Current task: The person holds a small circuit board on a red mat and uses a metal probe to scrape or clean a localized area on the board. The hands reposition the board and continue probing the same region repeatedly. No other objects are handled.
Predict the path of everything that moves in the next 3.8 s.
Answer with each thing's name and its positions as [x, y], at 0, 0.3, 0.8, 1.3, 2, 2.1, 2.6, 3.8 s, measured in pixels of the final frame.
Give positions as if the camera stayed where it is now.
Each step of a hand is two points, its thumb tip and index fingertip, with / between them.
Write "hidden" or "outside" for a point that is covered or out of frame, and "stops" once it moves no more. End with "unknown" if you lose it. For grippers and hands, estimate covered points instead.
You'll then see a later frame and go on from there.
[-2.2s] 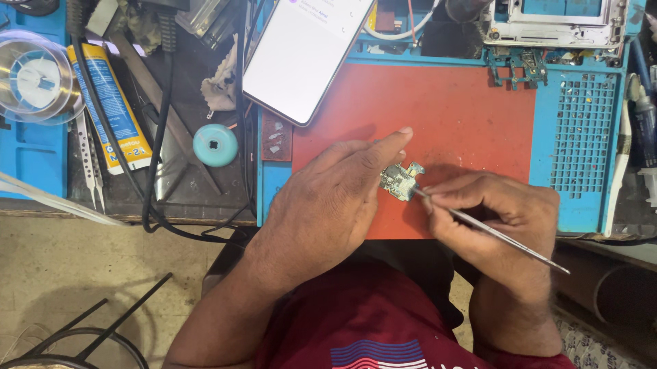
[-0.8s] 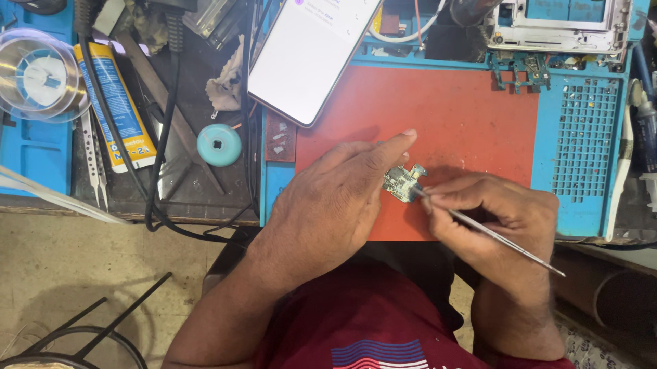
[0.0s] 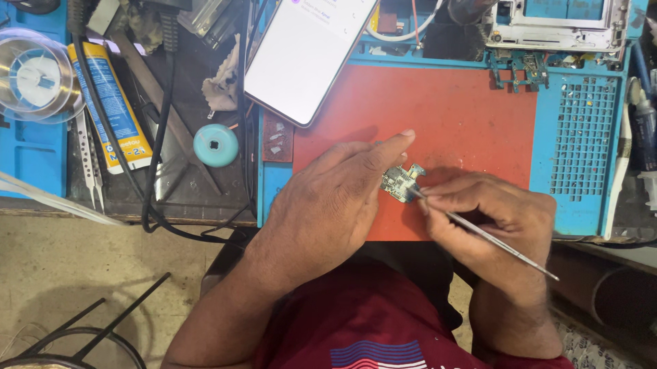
thin metal probe: [483, 234] [482, 235] [480, 237] [486, 230] [485, 233] [484, 234] [487, 226] [502, 235]
left hand: [376, 185]/[405, 131] [375, 186]/[404, 132] [375, 185]/[405, 131] [373, 185]/[405, 133] [374, 186]/[405, 133] [374, 186]/[404, 133] [375, 185]/[405, 133] [400, 206]/[408, 135]
right hand: [423, 212]/[431, 203] [426, 208]/[433, 198] [422, 209]/[431, 201] [428, 208]/[435, 199] [428, 204]/[435, 195] [425, 209]/[431, 201] [427, 205]/[435, 196] [443, 203]/[455, 196]

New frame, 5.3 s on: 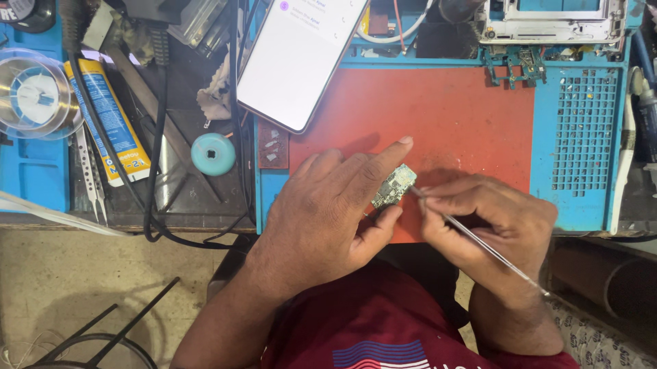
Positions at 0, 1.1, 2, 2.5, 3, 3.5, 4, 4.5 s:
thin metal probe: [478, 241] [484, 231] [479, 235] [479, 232] [481, 229] [498, 230] [482, 225] [480, 229]
right hand: [421, 208]/[432, 200] [428, 201]/[435, 194] [425, 202]/[433, 193] [422, 205]/[431, 195] [423, 200]/[432, 190] [439, 194]/[448, 186] [423, 204]/[431, 195] [424, 199]/[430, 189]

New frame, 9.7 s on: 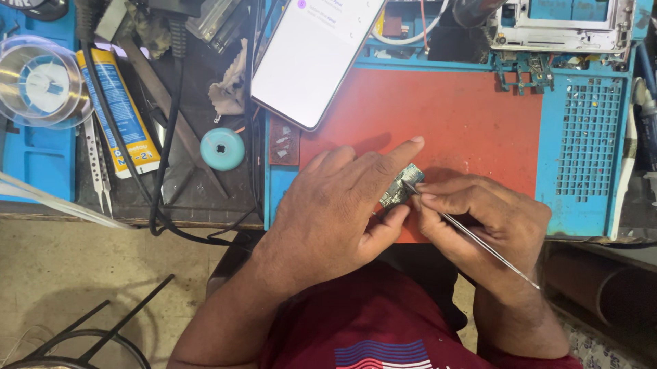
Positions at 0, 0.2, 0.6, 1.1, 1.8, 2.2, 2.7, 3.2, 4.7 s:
thin metal probe: [471, 235] [465, 241] [455, 242] [451, 242] [453, 242] [458, 241] [458, 240] [461, 239] [461, 247]
right hand: [420, 201]/[433, 199] [411, 209]/[427, 201] [405, 207]/[424, 202] [404, 205]/[423, 203] [403, 208]/[422, 201] [408, 206]/[424, 200] [408, 205]/[423, 199] [410, 204]/[425, 198] [406, 210]/[426, 206]

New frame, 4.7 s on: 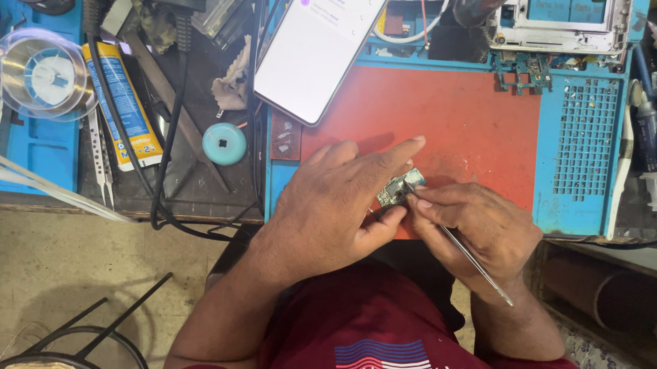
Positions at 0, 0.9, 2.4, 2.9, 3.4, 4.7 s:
thin metal probe: [459, 244] [461, 242] [475, 242] [458, 242] [449, 243] [456, 245]
left hand: [399, 216]/[419, 138] [399, 215]/[417, 136] [398, 218]/[411, 123] stops
right hand: [405, 208]/[425, 204] [407, 209]/[424, 203] [425, 213]/[444, 209] [417, 217]/[430, 213] [416, 213]/[429, 208] [418, 222]/[432, 215]

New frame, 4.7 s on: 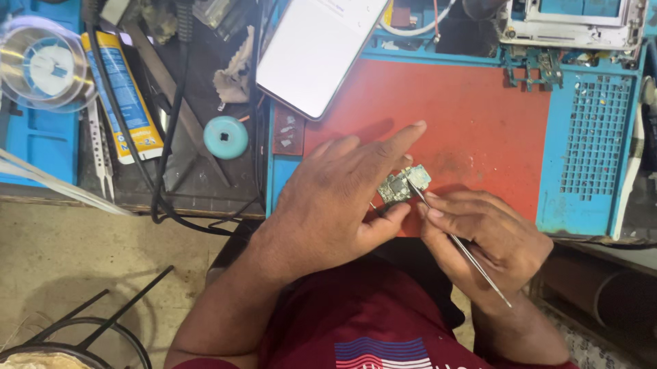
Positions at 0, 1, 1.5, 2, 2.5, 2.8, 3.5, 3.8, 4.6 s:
thin metal probe: [459, 243] [443, 236] [455, 239] stops
right hand: [421, 219]/[435, 212] [408, 207]/[420, 203] [416, 208]/[433, 210] [414, 211]/[429, 205] [418, 207]/[432, 206] stops

